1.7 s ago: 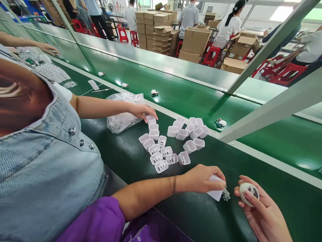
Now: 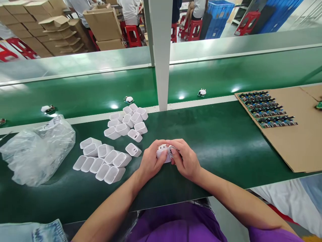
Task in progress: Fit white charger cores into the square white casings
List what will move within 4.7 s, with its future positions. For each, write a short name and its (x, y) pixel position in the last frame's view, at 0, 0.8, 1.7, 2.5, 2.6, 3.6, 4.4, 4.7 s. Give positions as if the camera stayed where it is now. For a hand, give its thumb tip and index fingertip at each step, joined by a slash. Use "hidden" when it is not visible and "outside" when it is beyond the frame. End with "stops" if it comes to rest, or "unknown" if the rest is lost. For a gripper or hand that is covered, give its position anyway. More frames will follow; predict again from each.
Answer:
white charger casing: (164, 153) (164, 153) (165, 152) (164, 149) (164, 149) (165, 150) (159, 147) (157, 142)
round white and black tool: (172, 152) (172, 151) (175, 147) (175, 144) (175, 144) hidden (179, 146) (178, 147)
left hand: (165, 150)/(167, 144) (165, 149)/(167, 143) (167, 152)/(167, 150) (169, 147)/(166, 147) (168, 148)/(166, 147) (169, 147)/(164, 147) (166, 147)/(161, 138) (161, 141)/(158, 133)
right hand: (173, 150)/(163, 141) (174, 149)/(166, 141) (172, 148)/(162, 142) (175, 142)/(169, 136) (176, 143)/(169, 136) (173, 143)/(165, 139) (172, 139)/(170, 140) (171, 141)/(168, 142)

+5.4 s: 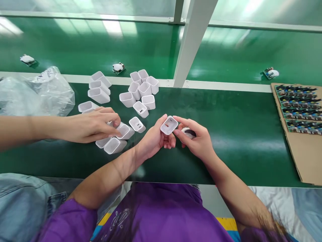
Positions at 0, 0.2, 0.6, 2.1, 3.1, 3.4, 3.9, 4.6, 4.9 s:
white charger casing: (169, 126) (169, 125) (128, 132) hidden (200, 128) (253, 57) (218, 57) (174, 52) (174, 52)
round white and black tool: (188, 133) (188, 133) (187, 134) (182, 138) hidden hidden hidden hidden hidden
left hand: (112, 112)/(118, 121) (116, 102)/(124, 106) unknown
right hand: (175, 130)/(172, 118) (174, 131)/(171, 117) (173, 134)/(171, 121) (178, 127)/(179, 134) (188, 124)/(184, 128) (230, 78)/(226, 86) (218, 60)/(218, 66) (193, 130)/(189, 130) (189, 128)/(185, 128)

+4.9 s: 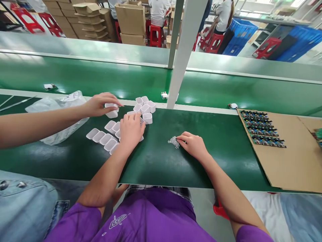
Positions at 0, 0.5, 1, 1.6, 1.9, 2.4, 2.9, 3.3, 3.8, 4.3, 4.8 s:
white charger casing: (143, 123) (145, 124) (147, 125) (169, 132) (165, 137) (167, 136) (167, 136) (167, 136) (163, 137) (168, 145) (168, 145)
round white and black tool: hidden hidden hidden (187, 150) (180, 147) (181, 145) (182, 142) (182, 140) (182, 138) (182, 140) (179, 142)
left hand: (143, 122)/(141, 115) (142, 124)/(143, 121) (148, 127)/(150, 117) (169, 137)/(164, 124) (171, 144)/(164, 130) (170, 139)/(168, 128) (173, 143)/(170, 130) (172, 140)/(168, 128) (167, 133)/(166, 130) (173, 142)/(171, 140) (171, 145)/(168, 141)
right hand: (178, 139)/(176, 140) (180, 140)/(180, 144) (181, 139)/(180, 144) (179, 135)/(176, 136) (174, 134)/(171, 135) (178, 133)/(174, 134) (179, 134)/(175, 134) (175, 137)/(171, 133) (181, 125)/(177, 125) (180, 133)/(177, 128) (178, 137)/(173, 132)

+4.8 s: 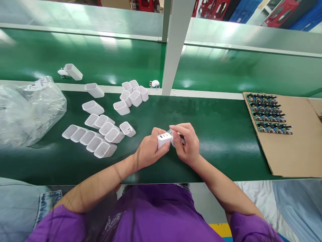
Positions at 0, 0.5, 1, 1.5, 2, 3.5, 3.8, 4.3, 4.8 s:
white charger casing: (164, 141) (163, 136) (156, 133) (157, 134) (158, 133) (156, 135) (157, 132) (159, 127) (195, 76)
round white and black tool: (177, 139) (183, 137) (175, 146) (175, 147) (175, 147) (174, 148) (174, 147) (174, 140) hidden
left hand: (168, 141)/(164, 136) (166, 140)/(163, 128) (162, 135)/(160, 126) (162, 135)/(161, 127) (161, 134)/(162, 126) (163, 135)/(161, 128) (163, 134)/(162, 126) (159, 122)/(158, 119) (158, 129)/(162, 123)
right hand: (175, 133)/(169, 128) (183, 123)/(178, 120) (166, 134)/(163, 129) (166, 135)/(163, 130) (167, 133)/(164, 131) (165, 135)/(163, 132) (166, 134)/(164, 130) (160, 137)/(162, 123) (191, 82)/(194, 71)

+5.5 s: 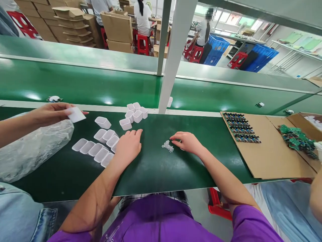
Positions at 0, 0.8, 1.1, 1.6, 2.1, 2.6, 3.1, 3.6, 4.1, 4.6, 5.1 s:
white charger casing: (144, 139) (157, 138) (159, 138) (163, 143) (162, 146) (164, 142) (168, 142) (170, 144) (168, 144) (169, 141) (170, 143)
left hand: (138, 141)/(143, 130) (155, 127)/(161, 135) (155, 130)/(164, 132) (166, 153)/(164, 138) (168, 157)/(162, 140) (167, 146)/(162, 137) (169, 150)/(166, 138) (168, 154)/(169, 139) (165, 154)/(168, 138) (166, 147)/(170, 133) (168, 151)/(172, 134)

